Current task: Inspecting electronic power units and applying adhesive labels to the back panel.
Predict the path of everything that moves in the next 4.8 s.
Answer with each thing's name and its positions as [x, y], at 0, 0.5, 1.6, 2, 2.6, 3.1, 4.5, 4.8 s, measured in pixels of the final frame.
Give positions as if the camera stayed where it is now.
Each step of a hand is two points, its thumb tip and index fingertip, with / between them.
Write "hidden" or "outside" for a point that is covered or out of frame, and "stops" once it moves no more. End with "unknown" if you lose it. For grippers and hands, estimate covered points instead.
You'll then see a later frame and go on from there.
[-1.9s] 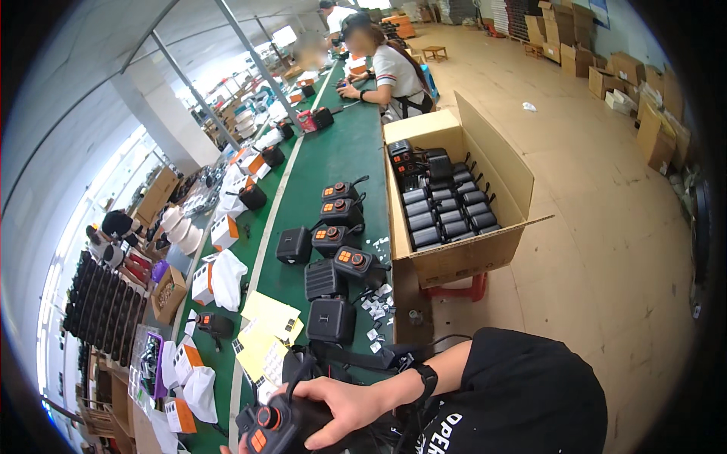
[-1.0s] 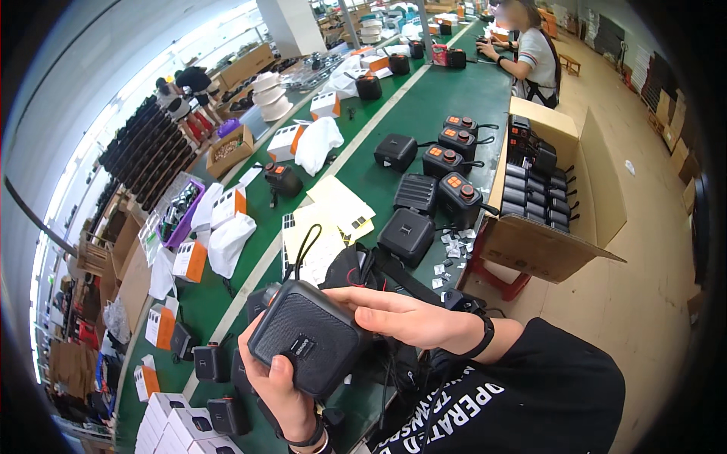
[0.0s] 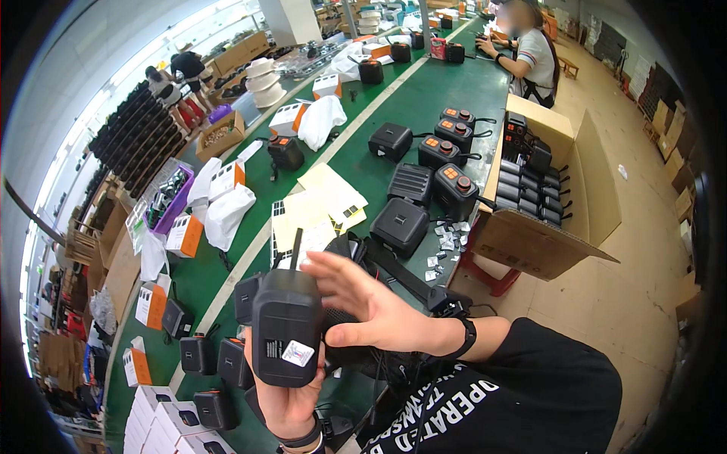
black portable speaker with orange controls: [286, 327] [308, 317] [303, 349] [304, 352] [310, 356] [322, 358] stops
small white printed sticker: [298, 353] [298, 353] [298, 353] [298, 353] [298, 353] hidden [338, 378] [340, 375]
left hand: [246, 338]/[283, 310] [333, 376]/[237, 310] [333, 402]/[255, 331] [337, 405]/[260, 332] [346, 408]/[263, 333] [356, 410]/[271, 333] [357, 415]/[276, 339] [357, 413]/[278, 338]
right hand: [327, 345]/[314, 252] [337, 315]/[309, 269] [351, 371]/[342, 362] [349, 373]/[340, 364] [351, 378]/[342, 367] [357, 381]/[347, 374] [363, 394]/[358, 385] [361, 385]/[363, 382]

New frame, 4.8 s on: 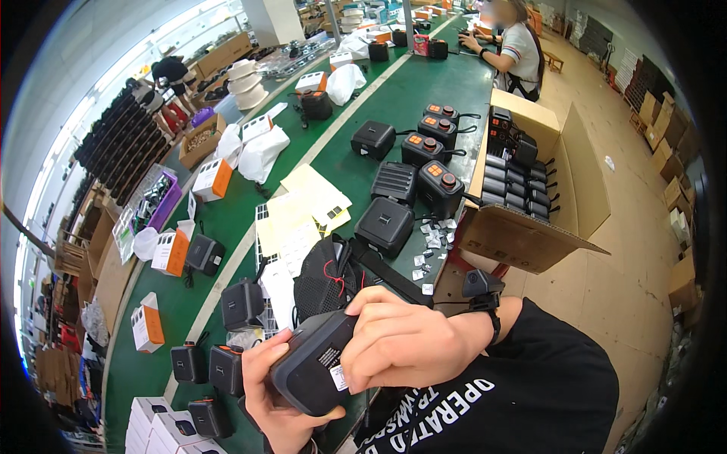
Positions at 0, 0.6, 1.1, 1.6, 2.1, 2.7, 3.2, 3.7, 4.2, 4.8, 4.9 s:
black portable speaker with orange controls: [317, 363] [313, 372] [313, 369] [314, 368] [315, 370] [313, 362] [247, 362] [211, 403] [251, 441] outside outside
black portable speaker with orange controls: [204, 254] [204, 254] [204, 254] [204, 254] [204, 254] [204, 254] [204, 254] [204, 254] [218, 205] [207, 437] [231, 427]
left hand: [359, 416]/[269, 340] [354, 427]/[262, 346] [357, 421]/[260, 348] [365, 424]/[264, 353] [368, 423]/[264, 356] [352, 418]/[260, 346] [267, 404]/[206, 360] [212, 440]/[204, 421] outside outside/[209, 437] [296, 453]/[218, 426]
right hand: [362, 386]/[365, 383] [365, 399]/[353, 383] [348, 389]/[345, 375] [347, 388]/[349, 373] [349, 386]/[352, 372] [357, 369]/[356, 358] [409, 310]/[405, 305] [271, 215]/[268, 184] [250, 206]/[254, 169] [263, 421]/[241, 375] [268, 429]/[254, 386]

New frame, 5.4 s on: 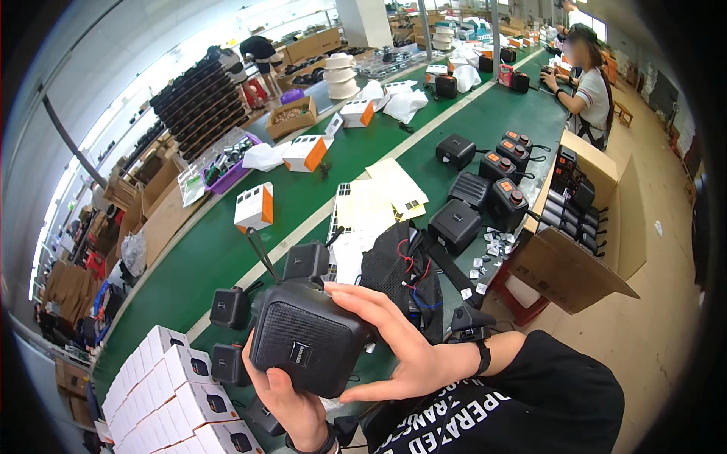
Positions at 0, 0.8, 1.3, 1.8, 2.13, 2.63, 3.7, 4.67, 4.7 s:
black portable speaker with orange controls: [265, 415] [265, 415] [265, 415] [265, 415] [265, 415] [265, 415] [265, 415] [251, 386] [251, 386]
black portable speaker with orange controls: [309, 338] [289, 345] [304, 367] [285, 374] [263, 348] [254, 347] [209, 357] [263, 215] [263, 215]
left hand: [265, 370]/[264, 328] [260, 356]/[303, 335] [260, 382]/[279, 339] [335, 406]/[276, 364] [254, 381]/[269, 350] [254, 387]/[267, 358] [271, 396]/[272, 371] [291, 419]/[251, 397] [286, 417]/[247, 400]
right hand: [348, 392]/[342, 296] [325, 387]/[306, 287] [351, 394]/[307, 328] [347, 404]/[301, 341] [309, 369]/[324, 270] [281, 379]/[269, 319] [273, 378]/[250, 348] [300, 195]/[310, 190] [309, 193]/[315, 187]

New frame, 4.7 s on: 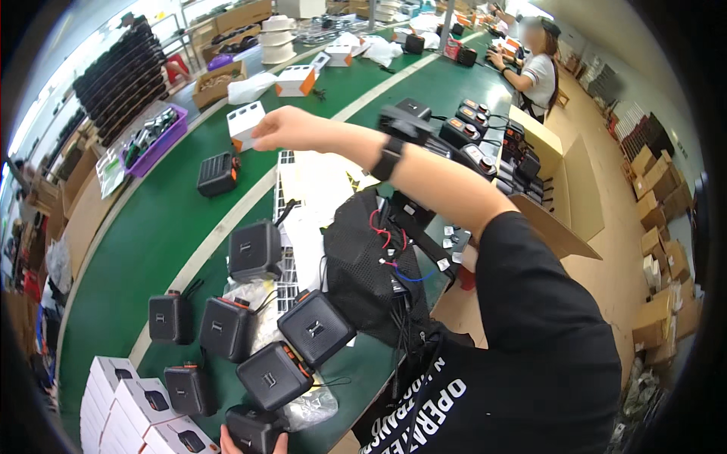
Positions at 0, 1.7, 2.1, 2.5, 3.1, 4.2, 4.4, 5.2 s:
black portable speaker with orange controls: [253, 430] [286, 420] [279, 426] [272, 432] [261, 441] [272, 441] [277, 442] [241, 322]
yellow sheet of white labels: [316, 193] [338, 143] [312, 172] [312, 177] [313, 179] [303, 194] [297, 194] [296, 194]
left hand: [280, 435]/[228, 427] outside/[269, 425] [325, 357]/[347, 330] [304, 375]/[301, 341] [289, 434]/[237, 419] outside/[238, 448] outside/[238, 453] [202, 361]/[238, 279]
right hand: [259, 152]/[264, 147] [350, 165]/[347, 160] [320, 188]/[317, 176] [326, 183]/[325, 166] [324, 183]/[323, 177] [323, 186]/[313, 180] [317, 190]/[310, 183] [326, 135]/[310, 126]

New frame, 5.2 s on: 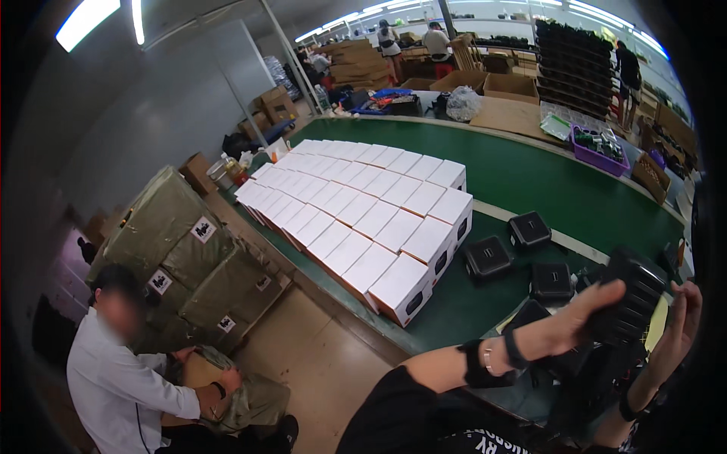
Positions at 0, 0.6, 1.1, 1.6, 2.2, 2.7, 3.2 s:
black portable speaker with orange controls: [625, 299] [610, 308] [603, 292] [604, 289] [597, 298] [603, 282] [626, 298]
small white adhesive label: hidden [656, 292] [662, 290] [664, 290] [663, 257] [638, 287] hidden
left hand: [617, 281]/[639, 289] [609, 327]/[603, 282] [606, 324]/[594, 248] [595, 319]/[607, 241] [592, 332]/[597, 248] [604, 316]/[603, 254] [611, 327]/[632, 264]
right hand: [682, 300]/[684, 288] [658, 301]/[665, 284] [668, 297]/[665, 277] [667, 299]/[666, 280] [654, 304]/[675, 260] [646, 321]/[642, 301] unknown

